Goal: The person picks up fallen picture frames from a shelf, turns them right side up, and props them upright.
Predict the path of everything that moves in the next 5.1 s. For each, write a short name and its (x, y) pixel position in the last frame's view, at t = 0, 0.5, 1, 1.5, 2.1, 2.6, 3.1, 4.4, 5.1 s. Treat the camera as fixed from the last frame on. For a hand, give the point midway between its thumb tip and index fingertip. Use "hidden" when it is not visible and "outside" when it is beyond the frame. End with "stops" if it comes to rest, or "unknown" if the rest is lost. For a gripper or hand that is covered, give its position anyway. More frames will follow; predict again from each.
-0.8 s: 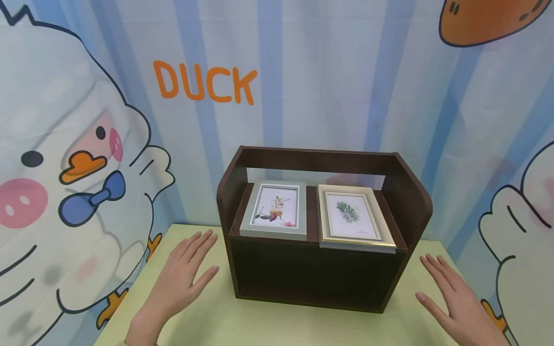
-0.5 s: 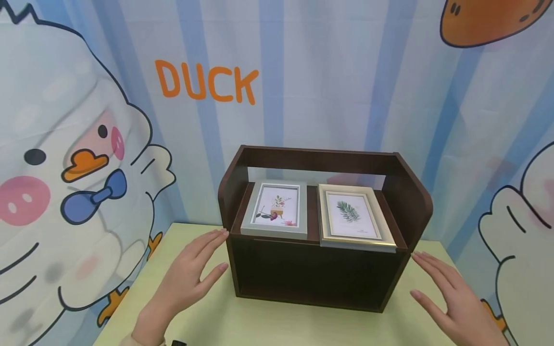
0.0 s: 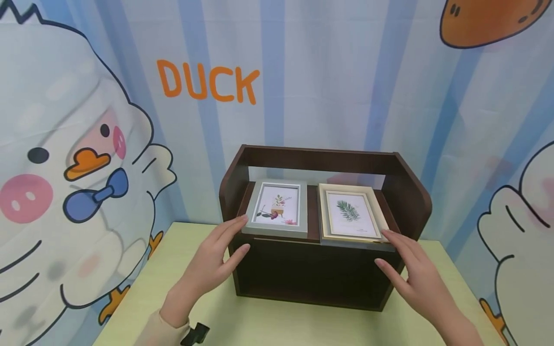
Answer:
grey picture frame with flower print: (277, 206) (277, 206) (277, 206) (277, 206) (278, 206) (280, 203) (281, 198) (282, 186) (281, 184)
left hand: (250, 229) (259, 212) (260, 197) (259, 196) (256, 196) (257, 196) (256, 194) (256, 184) (256, 185)
right hand: (369, 241) (342, 218) (311, 201) (299, 209) (298, 205) (302, 201) (306, 198) (307, 189) (307, 189)

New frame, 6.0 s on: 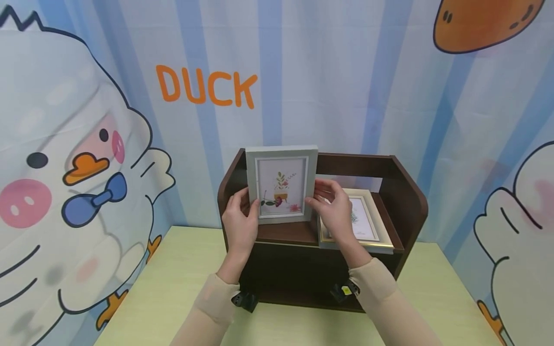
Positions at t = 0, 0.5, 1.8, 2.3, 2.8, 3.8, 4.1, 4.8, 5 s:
grey picture frame with flower print: (281, 185) (281, 183) (284, 182) (287, 182) (290, 182) (296, 184) stops
left hand: (257, 192) (258, 195) (269, 202) (277, 205) (282, 206) (290, 209) (295, 210) (291, 210) (288, 212)
right hand: (307, 188) (313, 182) (312, 167) (307, 161) (301, 158) (292, 163) (297, 163) stops

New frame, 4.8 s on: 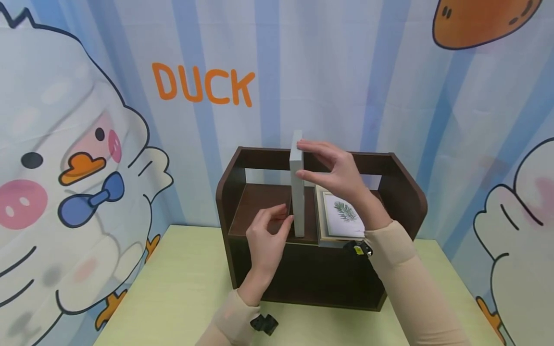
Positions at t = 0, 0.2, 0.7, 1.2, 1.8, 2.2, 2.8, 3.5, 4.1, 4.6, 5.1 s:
grey picture frame with flower print: (298, 184) (297, 184) (295, 183) (292, 185) (287, 185) (285, 185) stops
left hand: (290, 209) (287, 211) (284, 213) (271, 208) (261, 207) (258, 208) (257, 208) (275, 197) (284, 199) (280, 198) (267, 192)
right hand: (297, 162) (295, 162) (294, 162) (287, 162) (276, 164) (272, 164) (270, 164) (288, 153) (286, 165) (288, 169) (298, 172)

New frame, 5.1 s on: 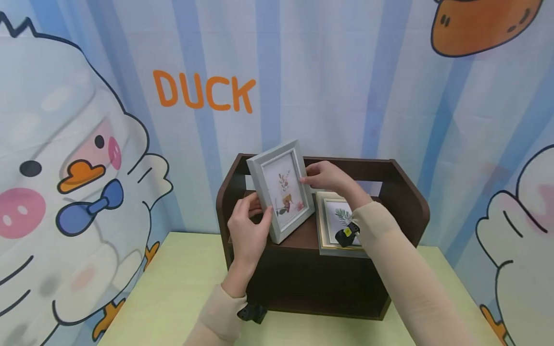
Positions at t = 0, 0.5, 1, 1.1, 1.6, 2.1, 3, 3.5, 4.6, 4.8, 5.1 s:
grey picture frame with flower print: (282, 190) (281, 189) (282, 189) (282, 189) (280, 190) (279, 190) (268, 190) stops
left hand: (268, 198) (261, 193) (257, 199) (257, 199) (255, 202) (255, 207) (251, 206) (253, 206) (314, 224) (318, 226) (322, 228)
right hand: (299, 178) (304, 184) (307, 187) (307, 187) (306, 194) (304, 196) (294, 196) (295, 195) (358, 208) (364, 212) (370, 216)

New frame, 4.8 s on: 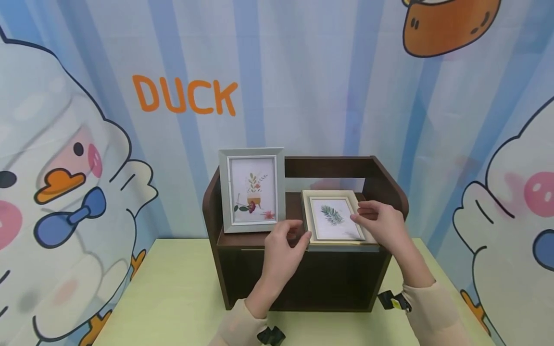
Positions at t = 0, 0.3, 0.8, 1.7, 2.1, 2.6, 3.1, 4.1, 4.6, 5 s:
gold picture frame with leaf print: (335, 218) (335, 218) (335, 218) (331, 218) (331, 217) (333, 210) (332, 203) (331, 195) stops
left hand: (304, 224) (307, 225) (307, 223) (303, 223) (302, 224) (302, 222) (300, 214) (299, 209) stops
right hand: (348, 208) (353, 212) (352, 225) (355, 216) (356, 216) (356, 213) (355, 207) (354, 199) stops

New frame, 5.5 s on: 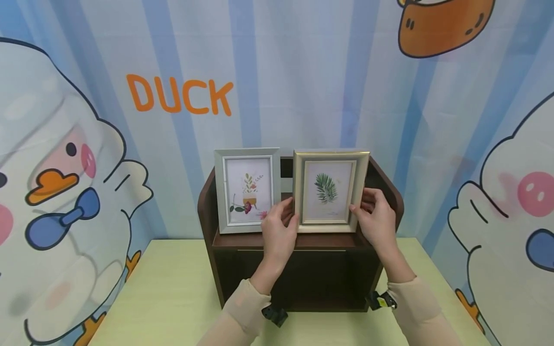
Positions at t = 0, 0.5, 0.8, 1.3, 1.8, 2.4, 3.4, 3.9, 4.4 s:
left hand: (294, 203) (295, 203) (295, 203) (296, 205) (298, 206) (303, 209) (311, 211) (315, 212) (320, 212)
right hand: (350, 195) (350, 196) (349, 195) (348, 194) (352, 188) (353, 177) (346, 165) (332, 164) (329, 165)

